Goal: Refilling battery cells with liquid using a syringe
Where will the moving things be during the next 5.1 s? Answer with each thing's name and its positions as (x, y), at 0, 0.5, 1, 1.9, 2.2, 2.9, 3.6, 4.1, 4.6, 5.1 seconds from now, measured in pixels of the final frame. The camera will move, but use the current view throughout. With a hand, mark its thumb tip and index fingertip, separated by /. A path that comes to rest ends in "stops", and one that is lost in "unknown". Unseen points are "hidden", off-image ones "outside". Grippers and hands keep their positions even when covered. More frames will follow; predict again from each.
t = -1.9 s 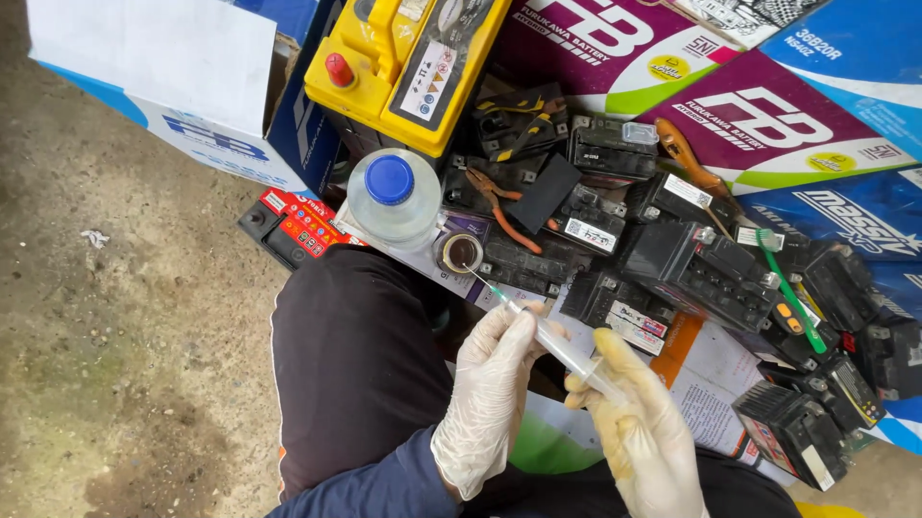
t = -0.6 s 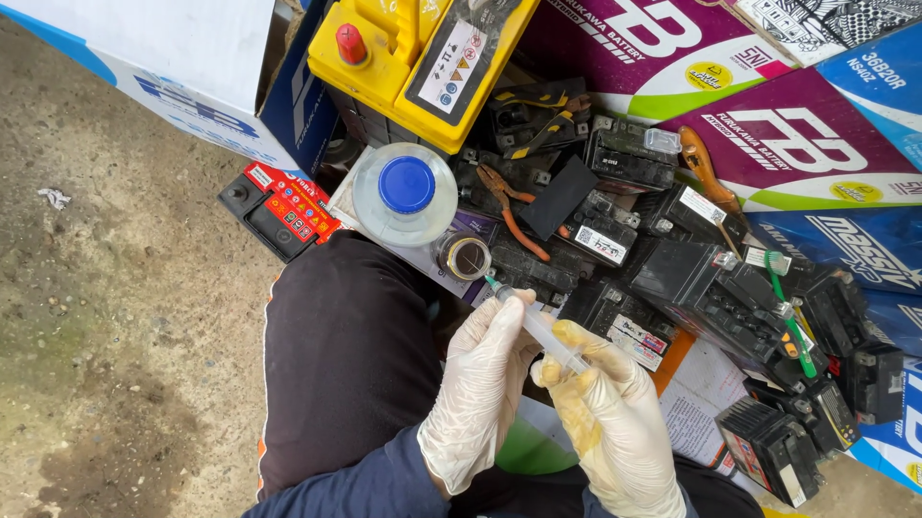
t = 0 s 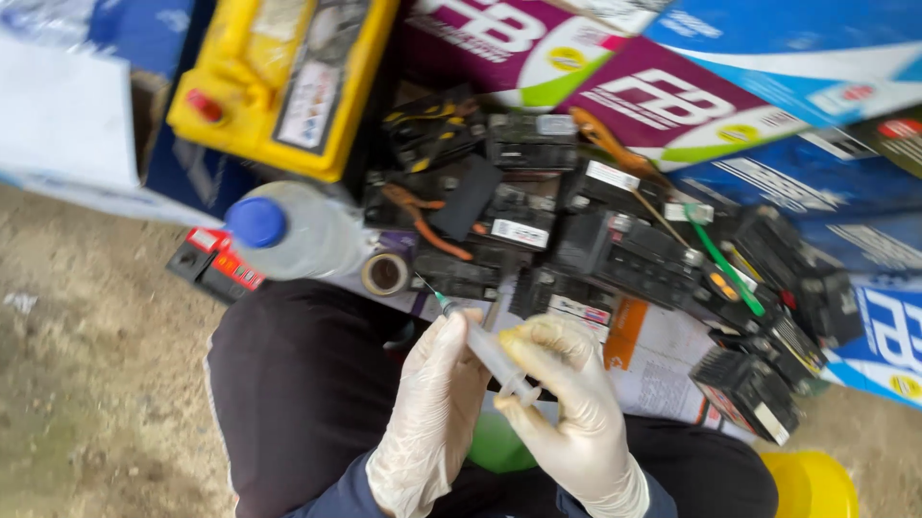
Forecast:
clear plastic syringe with needle: (490, 353) (823, 359) (843, 293) (809, 274) (797, 268) (786, 256) (791, 247) (793, 255) (777, 259) (777, 234)
left hand: (459, 317)/(489, 319) (701, 341)/(735, 401) (768, 184)/(770, 191) (773, 213)/(772, 219) (771, 216)/(771, 219) (761, 225)/(764, 222) (786, 283)/(797, 258) (778, 282)/(784, 264) (760, 283)/(776, 257) (757, 270)/(765, 251)
right hand: (499, 392)/(514, 339) (905, 395)/(830, 342) (893, 298)/(875, 273) (831, 265)/(824, 244) (804, 259)/(811, 239) (784, 256)/(788, 232) (802, 237)/(805, 213) (831, 247)/(805, 222) (810, 253)/(794, 226) (811, 217)/(801, 207)

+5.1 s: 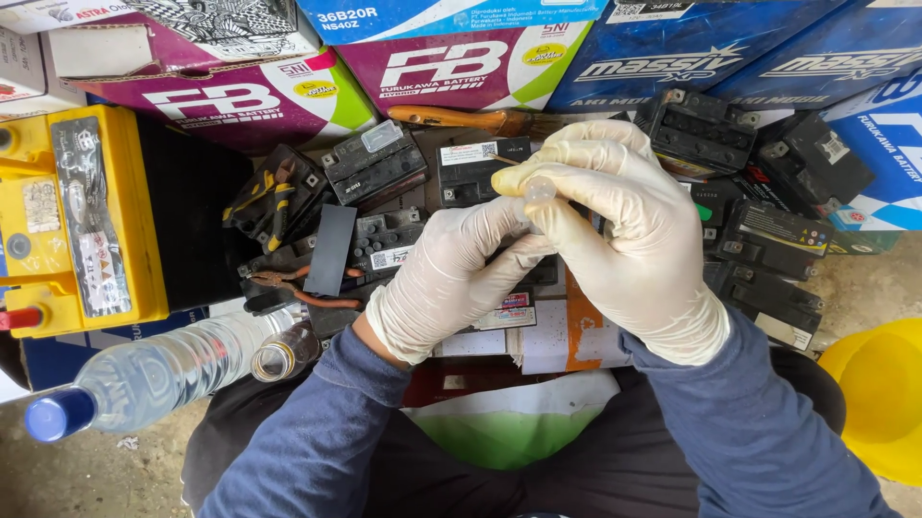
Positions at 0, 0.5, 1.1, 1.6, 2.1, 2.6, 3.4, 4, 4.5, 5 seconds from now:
clear plastic syringe with needle: (532, 206) (539, 199) (547, 198) (550, 196) (547, 196) (543, 194) (555, 190) (569, 179) (562, 181) (560, 182)
left hand: (549, 243)/(552, 216) (552, 243)/(561, 216) (553, 245)/(564, 226) (555, 244)/(563, 222) (554, 243)/(562, 220) (550, 240)/(555, 227) (537, 177)/(579, 175) (548, 196)/(583, 180) (546, 188)/(585, 190) (543, 199)/(582, 188)
right hand: (532, 184)/(520, 176) (538, 169)/(528, 161) (542, 161)/(523, 156) (547, 158)/(526, 155) (542, 160)/(528, 155) (539, 157)/(519, 157) (554, 142)/(532, 143) (580, 115)/(551, 118) (569, 120)/(543, 120) (561, 133)/(540, 125)

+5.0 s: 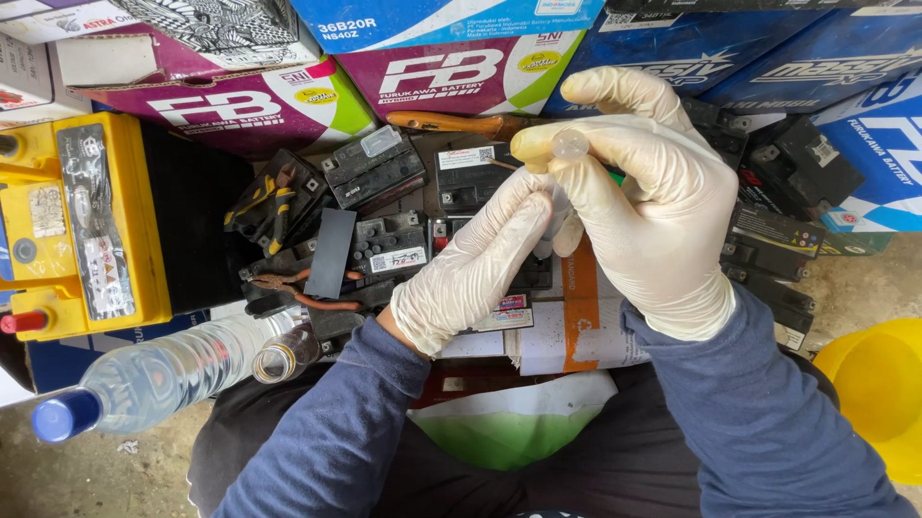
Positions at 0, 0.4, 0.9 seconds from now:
clear plastic syringe with needle: (558, 190) (560, 185) (576, 179)
left hand: (542, 206)/(579, 195) (541, 209)/(565, 181) (555, 212)/(595, 207)
right hand: (559, 143)/(538, 135) (567, 133)/(539, 125) (587, 112)/(553, 113)

